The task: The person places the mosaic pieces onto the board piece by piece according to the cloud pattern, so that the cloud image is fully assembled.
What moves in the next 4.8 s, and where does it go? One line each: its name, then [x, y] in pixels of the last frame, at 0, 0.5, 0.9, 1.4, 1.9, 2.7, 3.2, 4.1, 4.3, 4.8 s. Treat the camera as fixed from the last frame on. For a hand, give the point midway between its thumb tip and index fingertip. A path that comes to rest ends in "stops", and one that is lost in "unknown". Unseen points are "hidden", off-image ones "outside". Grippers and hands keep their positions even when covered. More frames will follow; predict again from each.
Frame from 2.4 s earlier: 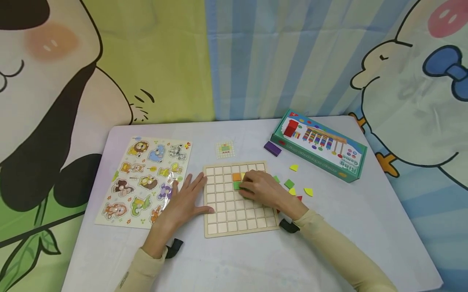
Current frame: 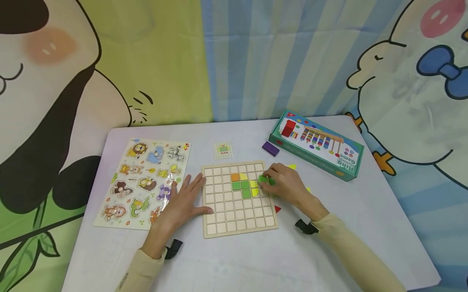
green square tile: [263, 179] [241, 192] [238, 194] stops
yellow quarter-circle tile: [292, 166] [292, 166] [292, 166] [292, 166] [292, 166] [292, 167] [292, 167] [287, 167] [277, 166] [245, 169]
right hand: [261, 182] [238, 193] [236, 197] [235, 198] [244, 188] [288, 172] [291, 170] [287, 170] [278, 169] [245, 172]

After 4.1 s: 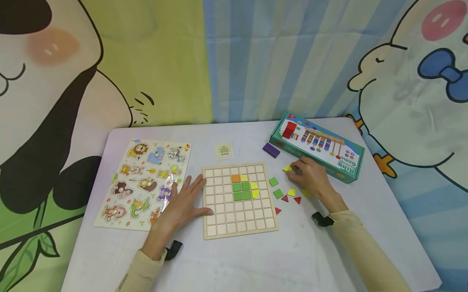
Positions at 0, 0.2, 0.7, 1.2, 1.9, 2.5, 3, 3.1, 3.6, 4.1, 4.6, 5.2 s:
yellow quarter-circle tile: [287, 169] [278, 167] [246, 171] [227, 178] stops
right hand: [288, 172] [278, 170] [245, 173] [227, 180] [226, 182] [243, 176] [285, 178] [290, 180] [293, 192] [290, 196] [278, 200] [280, 193]

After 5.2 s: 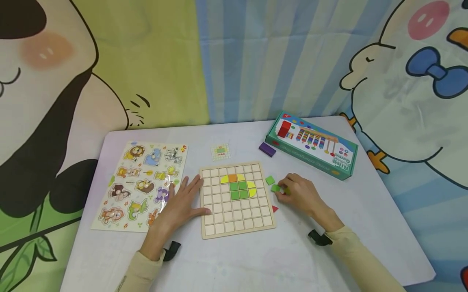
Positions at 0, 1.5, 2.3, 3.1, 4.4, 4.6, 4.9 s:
green square tile: [276, 188] [225, 188] stops
green square tile: [270, 180] [270, 180] hidden [270, 181] [240, 183] [230, 188] [227, 194]
right hand: [276, 191] [225, 189] [250, 178] [271, 182] [241, 186] [231, 190] [228, 196]

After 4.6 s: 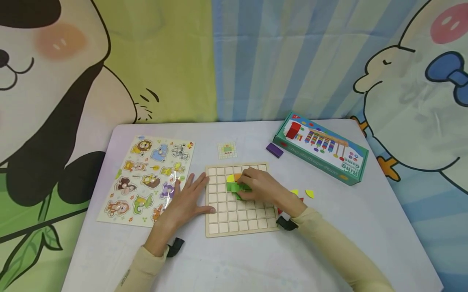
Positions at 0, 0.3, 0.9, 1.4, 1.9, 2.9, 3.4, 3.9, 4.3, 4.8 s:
green square tile: [235, 187] [232, 194] stops
right hand: [237, 190] [233, 196] [232, 197] [245, 188] [275, 185] [309, 196] [310, 195] [310, 198] [309, 196] [306, 196]

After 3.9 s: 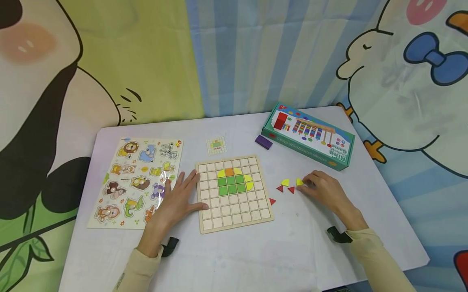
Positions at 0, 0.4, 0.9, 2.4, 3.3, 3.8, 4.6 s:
yellow quarter-circle tile: [299, 182] [299, 183] [296, 182] [212, 183] [210, 185] [212, 185] [214, 184]
right hand: [300, 187] [300, 186] [297, 186] [212, 184] [209, 185] [210, 186] [216, 182]

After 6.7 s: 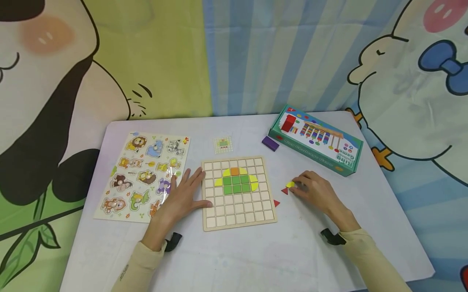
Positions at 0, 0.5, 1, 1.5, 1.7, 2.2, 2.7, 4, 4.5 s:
yellow quarter-circle tile: [290, 184] [290, 183] [288, 183] [287, 181] [287, 180] [269, 177] [221, 187] stops
right hand: [291, 188] [290, 186] [286, 185] [286, 185] [287, 185] [267, 181] [222, 189] [216, 192] [239, 182]

